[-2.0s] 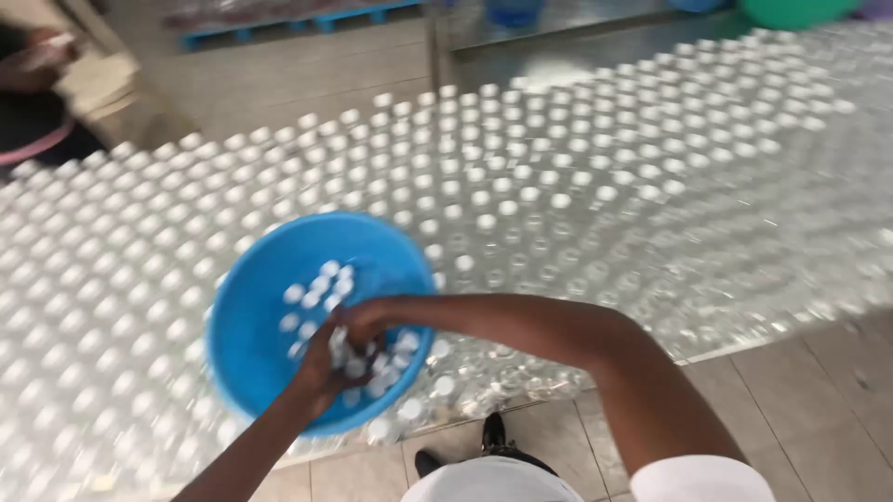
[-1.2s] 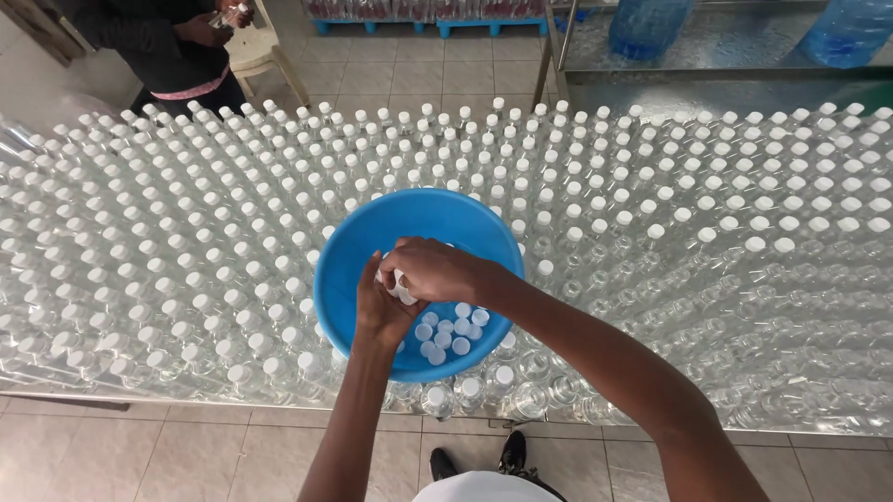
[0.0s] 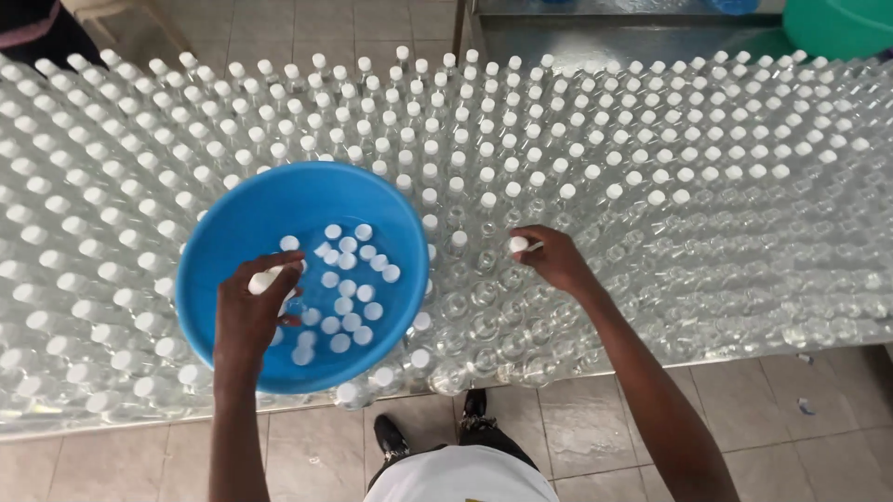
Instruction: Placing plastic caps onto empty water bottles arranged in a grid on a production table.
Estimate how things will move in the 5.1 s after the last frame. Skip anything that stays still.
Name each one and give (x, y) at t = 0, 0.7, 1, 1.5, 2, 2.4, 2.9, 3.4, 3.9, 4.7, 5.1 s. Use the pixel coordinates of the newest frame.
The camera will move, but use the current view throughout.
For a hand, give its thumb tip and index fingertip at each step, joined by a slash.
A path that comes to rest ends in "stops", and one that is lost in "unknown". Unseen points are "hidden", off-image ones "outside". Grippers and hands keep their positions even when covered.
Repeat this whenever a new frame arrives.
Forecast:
handful of white caps: (271, 280) (266, 329) (272, 331) (318, 315) (482, 277) (481, 297) (475, 335) (474, 329) (482, 336) (462, 348) (457, 344)
white bottle cap: (519, 244) (448, 211) (452, 207) (451, 214) (455, 226) (459, 237) stops
white bottle cap: hidden hidden hidden hidden (498, 243) (512, 210) (484, 226) stops
white bottle cap: hidden hidden hidden hidden hidden hidden hidden hidden (483, 304) (457, 258) (456, 269)
left hand: (302, 263)/(301, 250) (292, 298)/(286, 289) (273, 295)/(277, 282) (290, 292)/(302, 276) (473, 236)/(483, 232) (473, 262)/(481, 260) (468, 301)/(474, 299) (465, 296)/(475, 288) (476, 301)/(479, 286) (451, 313)/(459, 301) (448, 311)/(457, 301)
right hand: (513, 255)/(512, 230) (449, 222)/(445, 208) (445, 209)/(447, 211) (446, 216)/(446, 219) (492, 247)/(468, 225) (508, 215)/(504, 206) (479, 223)/(479, 229) (476, 231)/(476, 226) (482, 313)/(478, 304) (459, 264)/(453, 263) (460, 275)/(451, 273)

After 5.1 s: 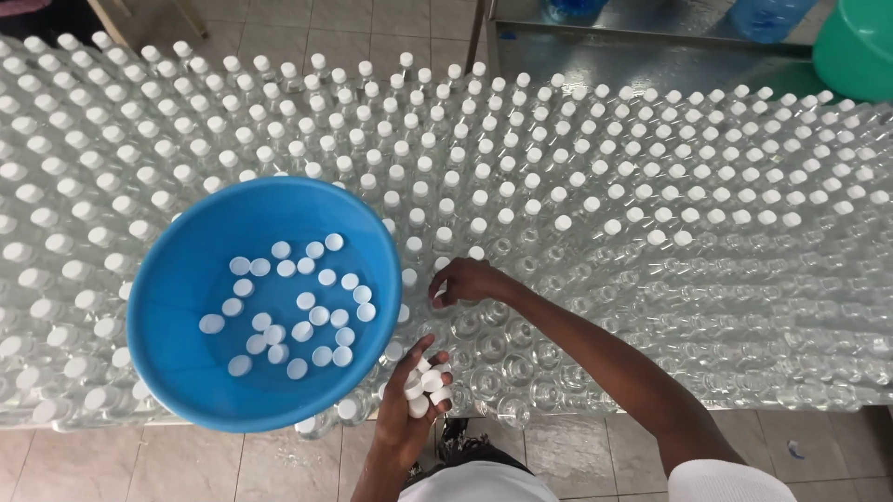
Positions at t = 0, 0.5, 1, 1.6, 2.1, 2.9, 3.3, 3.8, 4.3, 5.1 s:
handful of white caps: (424, 386) (428, 387) (454, 392) (443, 393) (454, 379) (468, 375) (478, 403) (457, 441) (416, 439) (451, 404)
white bottle cap: hidden hidden (495, 278) (504, 243) (506, 244) (500, 244) (509, 245) stops
white bottle cap: hidden hidden hidden hidden hidden hidden hidden (459, 386) (485, 296) (475, 286)
left hand: (417, 351)/(431, 337) (424, 353)/(444, 338) (455, 354)/(472, 342) (444, 358)/(455, 344) (453, 344)/(463, 336) (462, 340)/(468, 347) (456, 349)/(490, 339) (450, 398)/(472, 413) (411, 404)/(422, 400) (439, 372)/(449, 371)
right hand: (442, 303)/(432, 300) (441, 317)/(430, 307) (496, 286)/(491, 272) (503, 252)/(501, 233) (505, 250)/(504, 236) (496, 239)/(492, 243) (476, 372)/(458, 363) (466, 393)/(452, 368) (478, 300)/(481, 285) (466, 278)/(462, 279)

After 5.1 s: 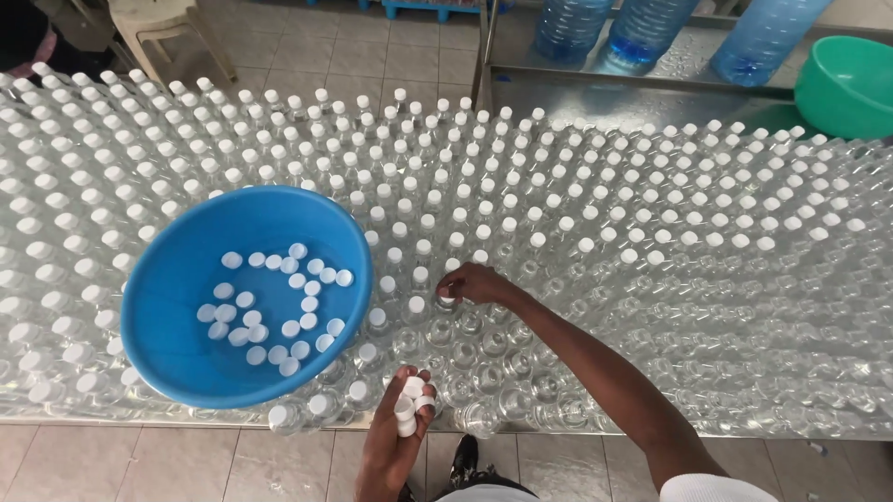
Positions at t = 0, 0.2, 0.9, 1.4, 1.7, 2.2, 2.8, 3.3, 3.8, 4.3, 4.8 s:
handful of white caps: (412, 404) (412, 407) (420, 426) (424, 447) (417, 441) (403, 429) (394, 429) (403, 421) (437, 433) (421, 438) (398, 452)
white bottle cap: hidden hidden hidden hidden (424, 412) (411, 337) stops
left hand: (402, 373)/(412, 373) (401, 373)/(413, 376) (415, 394)/(427, 390) (424, 408)/(434, 405) (407, 399)/(430, 399) (392, 398)/(412, 387) (377, 394)/(401, 388) (381, 387)/(411, 379) (430, 386)/(452, 391) (423, 404)/(432, 385) (397, 417)/(405, 398)
right hand: (440, 291)/(437, 293) (441, 291)/(436, 292) (430, 429)/(415, 399) (432, 426)/(417, 415) (422, 405)/(406, 401) (402, 352)/(402, 331) (405, 339)/(403, 333) (403, 343)/(401, 326) (435, 421)/(439, 405) (459, 333)/(464, 319) (438, 324)/(437, 313)

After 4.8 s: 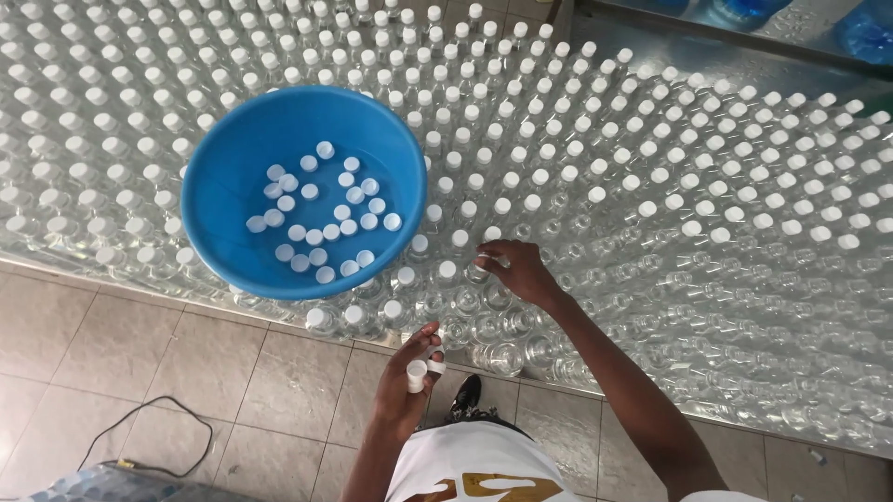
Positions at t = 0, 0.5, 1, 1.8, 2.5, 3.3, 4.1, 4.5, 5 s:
handful of white caps: (423, 372) (428, 362) (436, 362) (379, 387) (368, 386) (380, 373) (392, 385) (356, 394) (384, 388)
white bottle cap: hidden hidden hidden hidden hidden hidden (422, 362) (467, 294) (466, 292)
left hand: (426, 341)/(435, 325) (436, 336)/(444, 316) (446, 342)/(450, 319) (383, 358)/(385, 330) (372, 356)/(375, 338) (387, 342)/(384, 331) (402, 350)/(409, 335) (358, 358)/(361, 349) (388, 353)/(394, 348)
right hand: (478, 261)/(477, 251) (475, 262)/(475, 258) (449, 334)/(429, 326) (435, 303)/(431, 296) (425, 321)/(427, 295) (425, 301)/(426, 293) (429, 367)/(423, 335) (467, 306)/(468, 286) (463, 298)/(458, 290)

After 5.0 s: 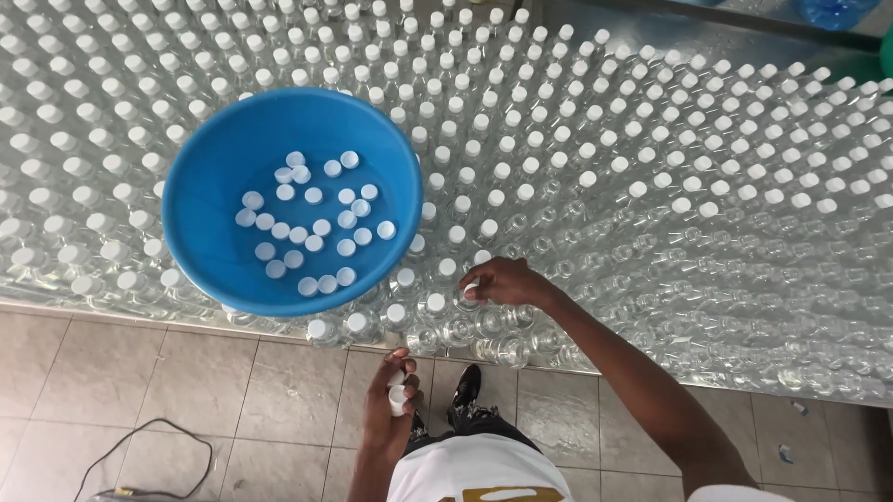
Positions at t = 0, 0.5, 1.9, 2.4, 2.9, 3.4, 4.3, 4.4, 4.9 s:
handful of white caps: (398, 396) (398, 387) (399, 361) (398, 352) (399, 348) (404, 414) hidden hidden hidden
left hand: (397, 360)/(403, 354) (392, 351)/(398, 359) (405, 348)/(414, 346) (416, 335)/(424, 327) (422, 331)/(427, 331) (408, 380)/(402, 340) (455, 324)/(455, 312) (456, 323)/(466, 305) (457, 321)/(472, 306)
right hand: (466, 297)/(460, 289) (471, 293)/(460, 289) (420, 356)/(417, 332) (416, 341)/(420, 328) (424, 339)/(422, 327) (414, 396)/(402, 361) (463, 324)/(460, 322) stops

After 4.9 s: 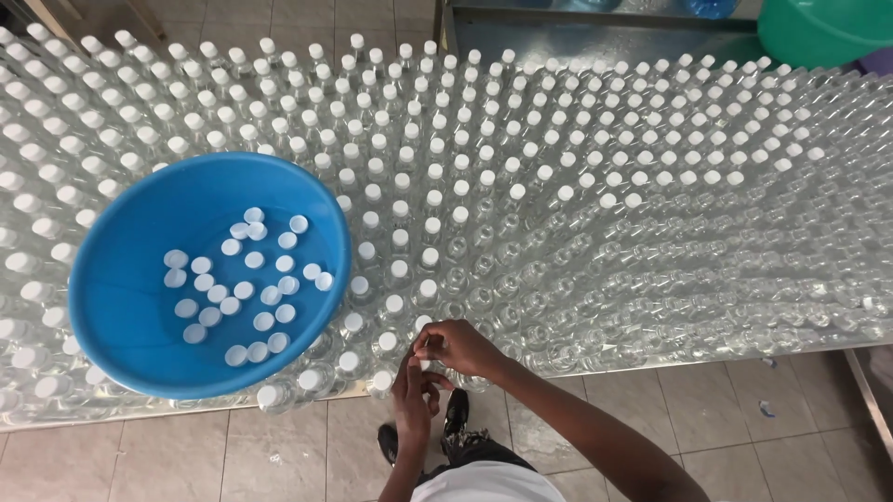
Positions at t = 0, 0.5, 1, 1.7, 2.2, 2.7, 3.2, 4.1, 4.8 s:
white bottle cap: hidden hidden (475, 389) (452, 346) (452, 347) (453, 344) (446, 346) stops
left hand: (412, 357)/(426, 338) (392, 397)/(400, 372) (446, 383)/(442, 362) (445, 354)/(439, 333) (446, 347)/(449, 334) (457, 365)/(439, 343) (199, 256)/(154, 239) (333, 241)/(326, 248) (137, 208)/(161, 189)
right hand: (417, 354)/(416, 353) (423, 407)/(421, 390) (470, 412)/(469, 382) (458, 356)/(440, 338) (446, 348)/(446, 339) (453, 344)/(446, 338) (457, 338)/(451, 319) (290, 326)/(344, 256) (327, 324)/(367, 247)

